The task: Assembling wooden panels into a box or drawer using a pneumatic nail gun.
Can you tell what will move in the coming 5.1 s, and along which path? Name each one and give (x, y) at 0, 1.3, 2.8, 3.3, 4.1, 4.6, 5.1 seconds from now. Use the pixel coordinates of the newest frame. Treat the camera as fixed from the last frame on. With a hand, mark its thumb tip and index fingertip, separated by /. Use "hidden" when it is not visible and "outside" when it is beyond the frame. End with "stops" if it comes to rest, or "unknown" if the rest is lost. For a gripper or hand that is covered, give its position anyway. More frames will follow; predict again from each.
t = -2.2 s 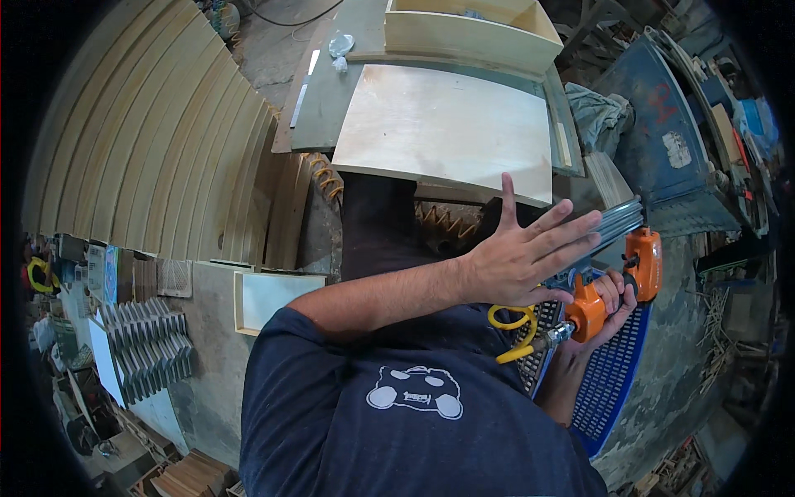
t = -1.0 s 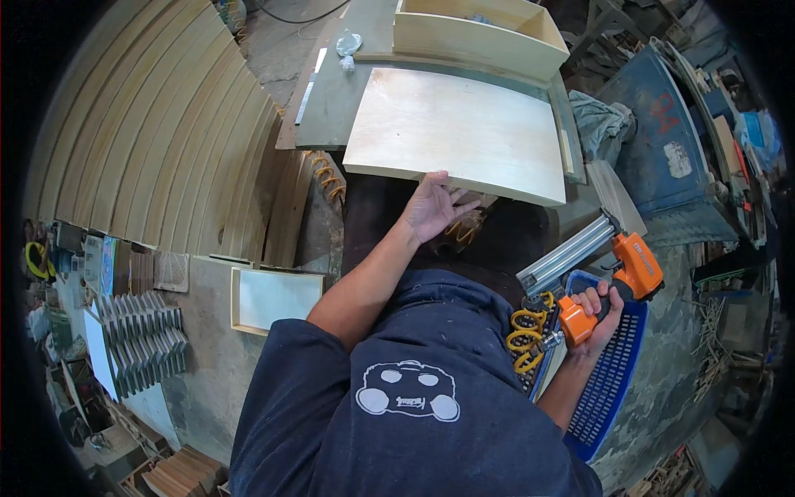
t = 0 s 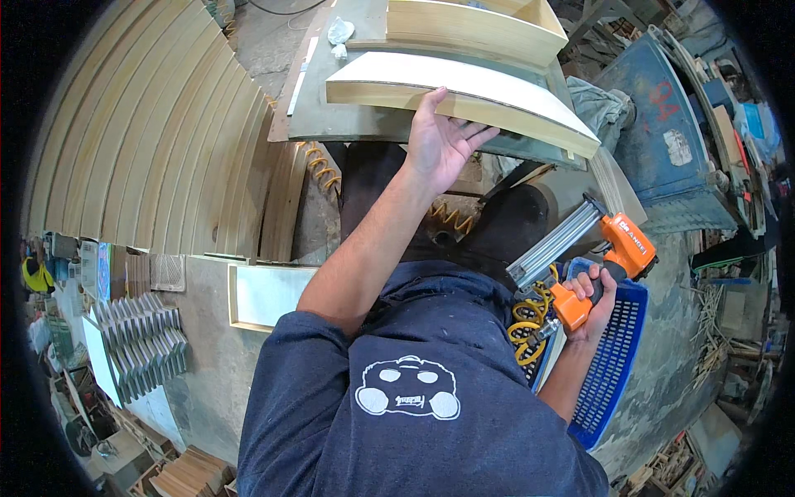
shallow wooden drawer with plywood bottom: (462, 94) (472, 62) outside outside (449, 62) (414, 131) (439, 114)
orange pneumatic nail gun: (601, 255) (594, 255) (586, 260) (585, 261) (597, 263) (633, 266) (571, 199)
left hand: (444, 86)/(474, 90) (453, 40)/(473, 39) unknown
right hand: (606, 270)/(597, 276) (601, 269)/(593, 275) (590, 273)/(585, 278) (592, 271)/(584, 276) (598, 276)/(592, 279) (601, 292)/(607, 293) (585, 247)/(580, 217)

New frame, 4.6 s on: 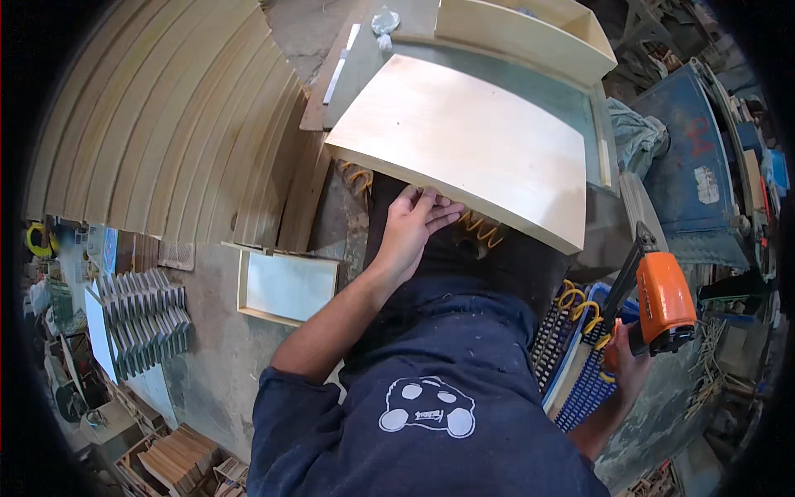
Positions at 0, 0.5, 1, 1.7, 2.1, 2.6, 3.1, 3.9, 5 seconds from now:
shallow wooden drawer with plywood bottom: (467, 145) (489, 127) (491, 111) (488, 108) (487, 108) (490, 109) (489, 113) (531, 80) (488, 121)
orange pneumatic nail gun: (653, 304) (608, 234) (561, 146) (552, 129) (552, 130) (565, 136) (621, 185) (546, 300) (624, 205)
left hand: (435, 189)/(445, 192) (482, 170)/(484, 181) (490, 155)/(494, 163) (492, 152)/(493, 161) (492, 153)/(492, 161) (492, 152)/(490, 162) (491, 154)/(499, 150) (530, 84)/(537, 87) (491, 176)/(493, 182)
right hand: (621, 326)/(626, 327) (617, 285)/(616, 255) (584, 137)/(597, 183) (567, 117)/(583, 160) (568, 119)/(581, 160) (586, 124)/(596, 169) (645, 221)/(643, 230) (545, 338)/(564, 291) (634, 229)/(624, 242)

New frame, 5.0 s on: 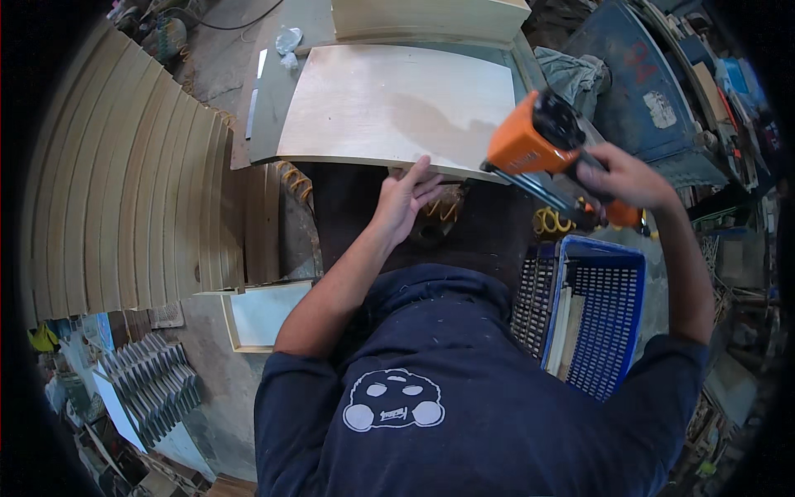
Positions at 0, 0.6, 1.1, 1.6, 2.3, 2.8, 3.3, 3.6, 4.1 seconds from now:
shallow wooden drawer with plywood bottom: (401, 106) (396, 109) (399, 106) (402, 108) (406, 98) (405, 86) (394, 83) (403, 74) (402, 74)
orange pneumatic nail gun: (551, 152) (500, 129) (514, 176) (513, 266) (491, 268) (501, 278) stops
left hand: (418, 159)/(424, 164) (442, 159)/(446, 166) (435, 158)/(438, 167) (442, 159)/(442, 163) (449, 129)/(447, 138) (448, 107)/(446, 116) (452, 139)/(433, 127) (316, 113)/(313, 64) (303, 103)/(312, 70)
right hand: (574, 173)/(570, 189) (521, 126)/(532, 153) (545, 197)/(545, 206) (536, 288)/(530, 262) (490, 305)/(506, 257) (506, 174)/(523, 129) (517, 136)/(510, 101) (524, 122)/(520, 90) (524, 121)/(520, 89)

